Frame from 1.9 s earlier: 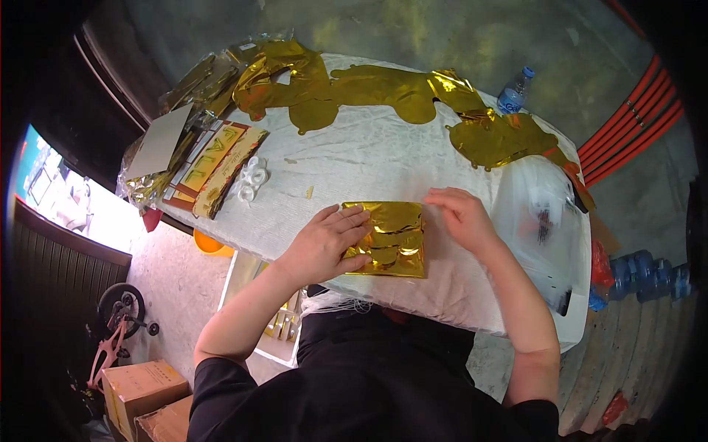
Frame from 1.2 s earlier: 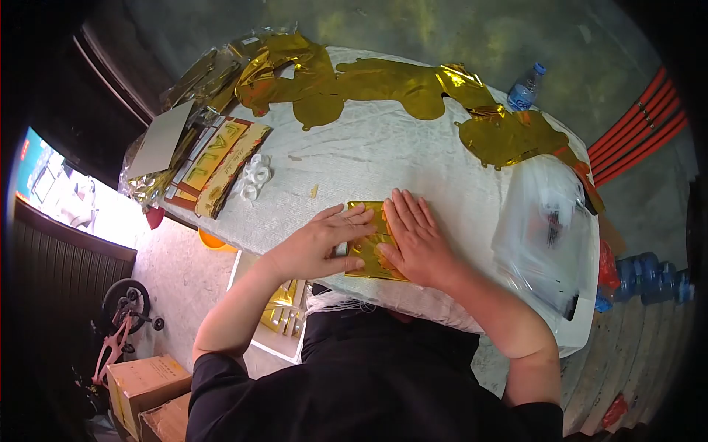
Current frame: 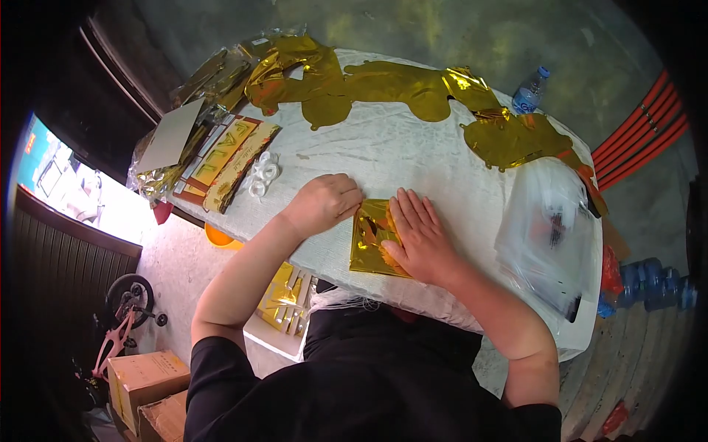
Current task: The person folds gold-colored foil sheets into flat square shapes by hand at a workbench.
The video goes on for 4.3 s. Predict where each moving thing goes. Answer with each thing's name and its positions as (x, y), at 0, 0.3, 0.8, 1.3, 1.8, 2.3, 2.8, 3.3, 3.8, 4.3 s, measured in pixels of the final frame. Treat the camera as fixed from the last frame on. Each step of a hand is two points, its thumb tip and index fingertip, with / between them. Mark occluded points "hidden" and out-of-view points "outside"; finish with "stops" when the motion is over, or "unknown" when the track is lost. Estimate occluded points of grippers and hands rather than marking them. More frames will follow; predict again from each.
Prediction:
folded gold foil sheet: (391, 238) (390, 237) (391, 238) (391, 238) (391, 239) (391, 240) (393, 271) (400, 284) (403, 279) (383, 190)
left hand: (357, 207)/(358, 202) (353, 204)/(351, 201) (356, 206)/(356, 202) (349, 209)/(354, 207) (344, 207)/(358, 196) (344, 226)/(362, 212) (350, 283)/(363, 242) (358, 287)/(364, 258) (352, 271)/(363, 257) (355, 227)/(356, 240)

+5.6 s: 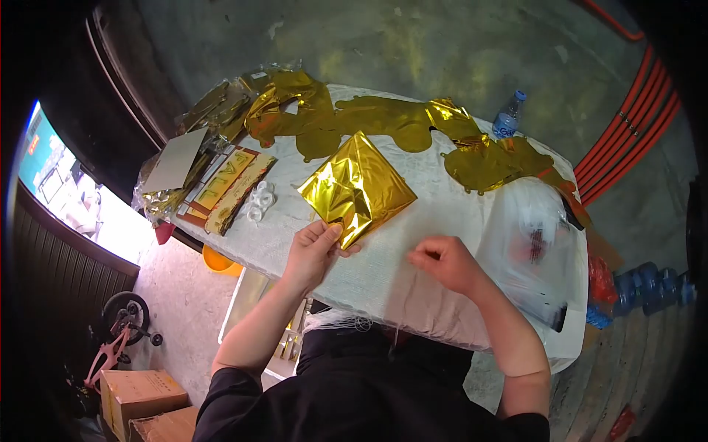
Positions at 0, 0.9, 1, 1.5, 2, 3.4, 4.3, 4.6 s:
folded gold foil sheet: (356, 189) (381, 227) (383, 247) (380, 265) stops
left hand: (334, 226)/(346, 227) (339, 249)/(338, 244) (337, 247)/(344, 238) (340, 251)/(349, 242) (336, 253)/(350, 241) (383, 267)/(390, 226) stops
right hand: (412, 267)/(410, 260) (407, 240)/(404, 230) (408, 236)/(406, 223) (414, 230)/(407, 218) (372, 274)/(380, 235) stops

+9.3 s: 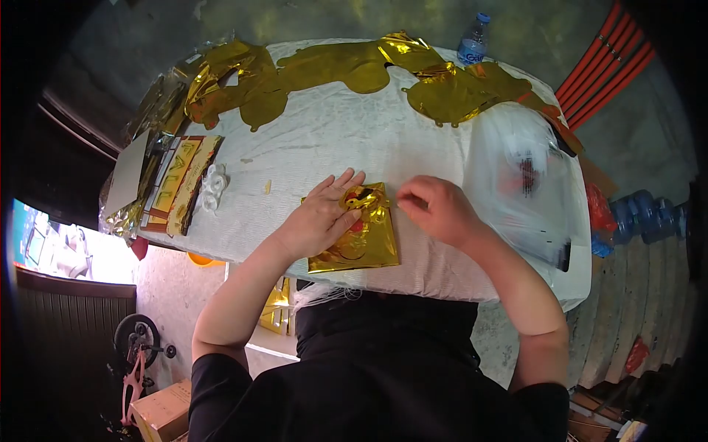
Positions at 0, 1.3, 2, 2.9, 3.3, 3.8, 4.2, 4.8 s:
left hand: (356, 217)/(350, 216) (367, 241)/(373, 191) (363, 240)/(370, 202) (359, 232)/(370, 205) (359, 232)/(364, 179) (360, 241)/(370, 185) (334, 211)/(347, 173) (310, 262)/(318, 214)
right hand: (403, 204)/(404, 196) (388, 201)/(387, 190) (389, 210)/(390, 201) (365, 222)/(367, 181) (357, 241)/(370, 180) (359, 247)/(368, 186) (359, 250)/(370, 188) (364, 252)/(370, 190)

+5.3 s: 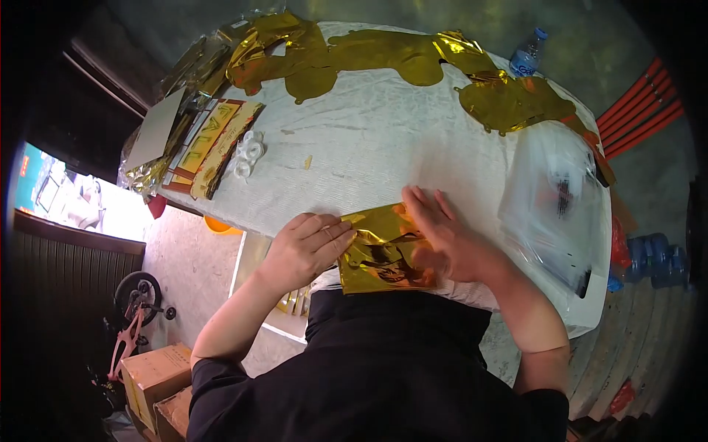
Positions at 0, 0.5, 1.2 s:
folded gold foil sheet: (387, 249) (385, 154) (424, 163)
left hand: (341, 250)/(352, 230) (363, 189)/(366, 200) (236, 145)/(234, 140)
right hand: (409, 259)/(410, 191) (429, 194)/(416, 172) (440, 191)/(439, 169)

